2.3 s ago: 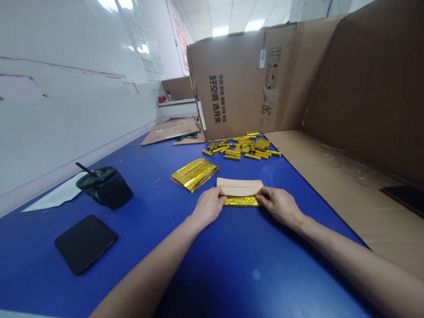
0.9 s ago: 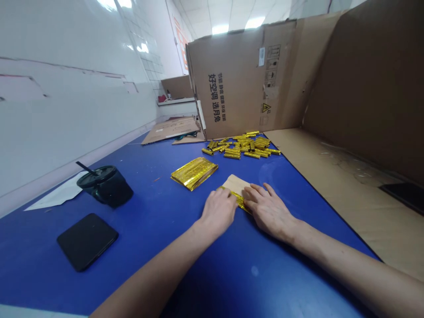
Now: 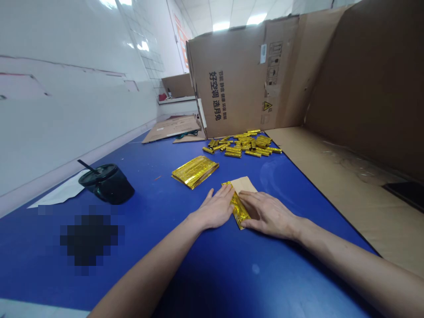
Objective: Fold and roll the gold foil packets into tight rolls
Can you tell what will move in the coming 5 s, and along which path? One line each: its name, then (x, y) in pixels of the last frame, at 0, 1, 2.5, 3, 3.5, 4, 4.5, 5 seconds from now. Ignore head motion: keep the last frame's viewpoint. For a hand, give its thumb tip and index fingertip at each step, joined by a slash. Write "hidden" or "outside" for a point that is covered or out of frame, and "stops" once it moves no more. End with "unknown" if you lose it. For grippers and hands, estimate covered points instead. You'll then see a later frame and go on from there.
gold foil sheet with tan paper backing: (241, 200) (241, 199) (259, 213) (244, 207) (242, 207) (245, 204) (246, 203) (245, 197)
right hand: (242, 226)/(238, 198) (243, 228)/(236, 196) (246, 206)/(238, 203) (252, 201)/(253, 194) (244, 212)/(240, 193) (250, 214)/(248, 190) (260, 224)/(248, 190) (259, 199)/(257, 208)

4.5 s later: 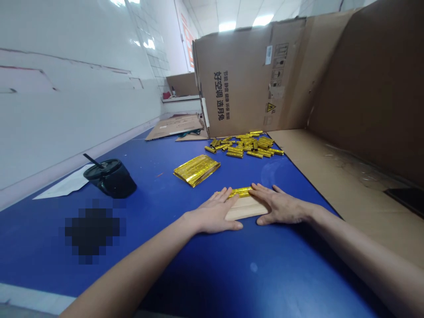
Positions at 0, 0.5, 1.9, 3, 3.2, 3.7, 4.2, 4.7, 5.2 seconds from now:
left hand: (242, 228)/(238, 195) (238, 206)/(236, 197) (248, 231)/(235, 193) unknown
right hand: (258, 224)/(248, 190) (258, 199)/(256, 208) (244, 215)/(239, 196) (247, 215)/(243, 204) (247, 215)/(244, 206) (236, 221)/(232, 193) (247, 213)/(248, 190) (246, 213)/(247, 190) (242, 215)/(243, 189)

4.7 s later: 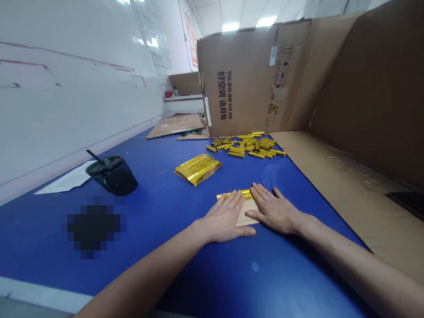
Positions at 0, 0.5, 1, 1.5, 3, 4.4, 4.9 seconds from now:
left hand: (257, 233)/(245, 196) (250, 233)/(240, 195) (250, 234)/(240, 195) (243, 230)/(240, 199) (236, 208)/(239, 199) (234, 207)/(235, 203) (234, 207)/(233, 206)
right hand: (248, 213)/(250, 190) (245, 215)/(246, 189) (257, 222)/(252, 190) (271, 221)/(255, 203) (256, 200)/(264, 204) (260, 201)/(263, 202) (260, 202)/(257, 193)

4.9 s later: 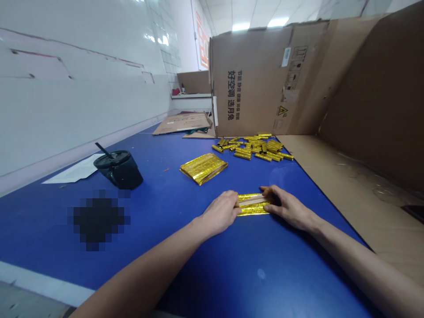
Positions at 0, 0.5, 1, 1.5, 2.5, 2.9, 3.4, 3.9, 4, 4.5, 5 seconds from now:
gold foil sheet with tan paper backing: (251, 204) (250, 204) (251, 204) (250, 204) (249, 204) (256, 218) stops
left hand: (240, 209)/(238, 209) (241, 210)/(244, 204) (253, 227)/(249, 201) (260, 251)/(255, 207) (265, 262)/(256, 211) (282, 283)/(270, 229) (280, 287)/(268, 227) (279, 289)/(271, 231) (277, 289)/(271, 231) (278, 307)/(271, 229) (277, 308)/(272, 231)
right hand: (266, 206)/(263, 196) (264, 207)/(254, 197) stops

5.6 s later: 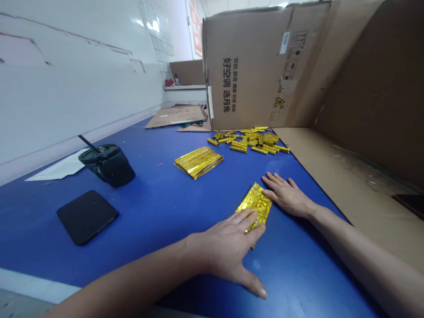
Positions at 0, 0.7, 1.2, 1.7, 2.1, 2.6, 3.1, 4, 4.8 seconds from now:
left hand: (269, 303)/(267, 225) (280, 292)/(264, 215) (279, 283)/(262, 214) (279, 290)/(268, 221) outside/(260, 243) (260, 257)/(253, 225) (252, 223)/(243, 225) (248, 220)/(243, 228) (254, 234)/(267, 225)

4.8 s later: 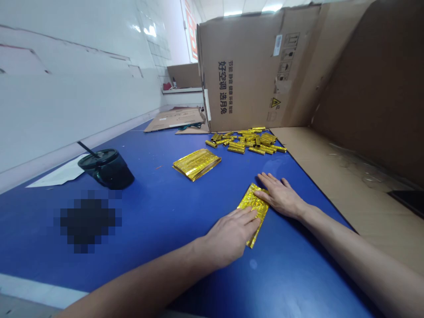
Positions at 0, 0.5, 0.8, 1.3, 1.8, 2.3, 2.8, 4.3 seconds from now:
gold foil sheet with tan paper backing: (250, 213) (250, 213) (250, 213) (249, 213) (250, 211) (248, 211) (244, 215) (241, 207)
left hand: (251, 235)/(264, 225) (271, 268)/(267, 222) (274, 281)/(265, 222) (278, 288)/(265, 220) unknown

